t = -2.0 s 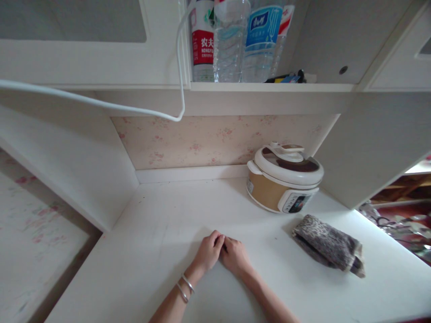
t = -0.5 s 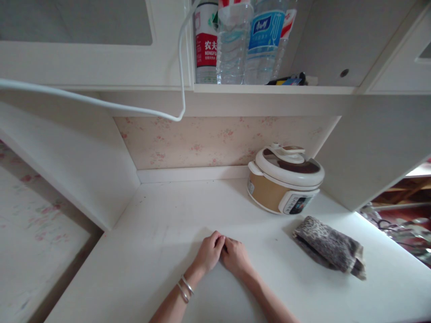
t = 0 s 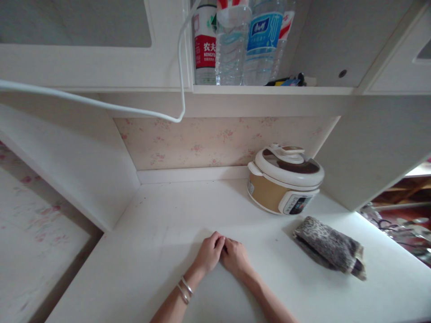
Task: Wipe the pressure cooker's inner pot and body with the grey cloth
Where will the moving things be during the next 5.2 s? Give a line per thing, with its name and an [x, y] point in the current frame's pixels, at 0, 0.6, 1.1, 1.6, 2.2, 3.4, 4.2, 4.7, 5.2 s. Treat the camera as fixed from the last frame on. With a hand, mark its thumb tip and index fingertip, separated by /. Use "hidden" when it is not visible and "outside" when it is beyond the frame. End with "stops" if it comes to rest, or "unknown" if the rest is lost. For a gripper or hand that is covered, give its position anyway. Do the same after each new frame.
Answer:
gold and white pressure cooker body: [281, 194] [281, 194] [281, 194] [281, 194] [281, 194] [284, 195] [210, 206] [163, 209] [162, 204]
white and brown cooker lid: [290, 165] [290, 165] [290, 165] [290, 165] [290, 165] [291, 164] [209, 172] [154, 171] [154, 171]
grey patterned cloth: [329, 247] [329, 247] [329, 247] [329, 247] [329, 247] [329, 247] [329, 247] [326, 245] [283, 237]
left hand: [224, 237]/[224, 245] [224, 237]/[225, 245] [224, 237]/[225, 245] [224, 237]/[224, 246] [224, 237]/[224, 245] [261, 167]/[262, 176] [176, 173]/[177, 178] [130, 206]/[115, 202] [172, 215]/[141, 209]
right hand: [222, 246]/[218, 247] [222, 246]/[218, 246] [222, 246]/[218, 245] [222, 246]/[218, 246] [222, 246]/[218, 246] [267, 264]/[262, 266] [262, 273]/[258, 274] [313, 246]/[316, 238] [276, 248]/[277, 234]

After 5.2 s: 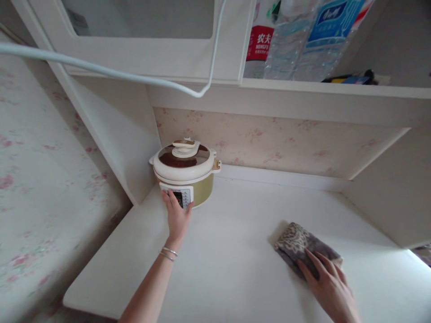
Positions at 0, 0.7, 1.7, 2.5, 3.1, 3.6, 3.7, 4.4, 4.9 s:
grey patterned cloth: [306, 252] [160, 244] [155, 244] stops
left hand: [194, 203]/[169, 191] [185, 236]/[184, 232] [232, 238]/[232, 237] stops
right hand: [296, 261]/[299, 248] [183, 251]/[175, 242] [229, 254]/[227, 262] stops

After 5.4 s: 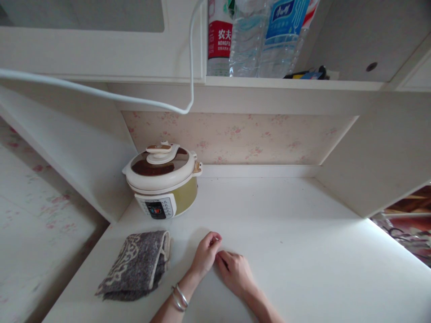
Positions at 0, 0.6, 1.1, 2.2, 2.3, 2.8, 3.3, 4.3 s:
gold and white pressure cooker body: [164, 197] [164, 197] [164, 197] [164, 197] [164, 197] [164, 197] [164, 197] [218, 204]
white and brown cooker lid: [160, 165] [160, 165] [160, 165] [160, 165] [160, 165] [160, 165] [160, 165] [218, 171]
left hand: [220, 241]/[221, 241] [220, 240]/[221, 240] [220, 241]/[222, 241] [221, 241]/[222, 241] [221, 241]/[222, 241] [221, 241]/[221, 241] [217, 237]/[217, 239] [201, 231]/[201, 228]
right hand: [220, 257]/[219, 266] [220, 257]/[219, 266] [220, 258]/[219, 266] [220, 258]/[218, 266] [220, 258]/[219, 266] [222, 255]/[219, 264] [200, 170]/[201, 173] [251, 168]/[249, 172]

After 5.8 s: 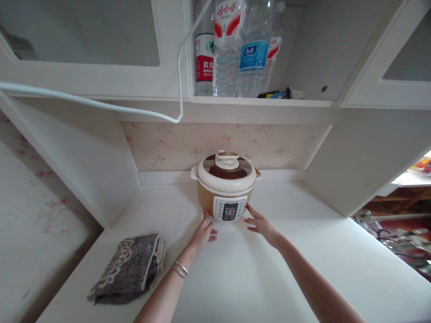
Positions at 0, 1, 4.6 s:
white and brown cooker lid: [227, 170] [224, 171] [290, 214]
left hand: [215, 220]/[207, 210] [215, 228]/[212, 212] [214, 228]/[215, 215]
right hand: [246, 219]/[246, 204] [213, 156]/[218, 155] [295, 228]/[299, 221]

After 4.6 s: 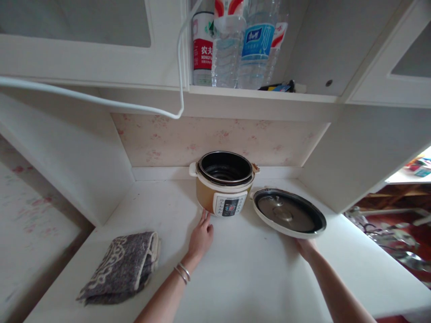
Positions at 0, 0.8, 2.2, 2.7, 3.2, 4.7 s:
white and brown cooker lid: [288, 213] [272, 200] stops
black and gold inner pot: [226, 168] [226, 168] [226, 166] [219, 138] [156, 178] [158, 204]
grey patterned cloth: [121, 267] [121, 267] [121, 267] [121, 267] [121, 267] [130, 262]
left hand: [210, 225]/[211, 212] [210, 227]/[212, 213] [211, 168]/[208, 170] [191, 142]/[184, 146] [117, 190]/[111, 197] [128, 212]/[125, 215]
right hand: [290, 225]/[295, 218] [301, 219]/[294, 217] [245, 170]/[248, 170] [246, 139]/[255, 126] [184, 178]/[188, 167] [89, 321]/[100, 274]

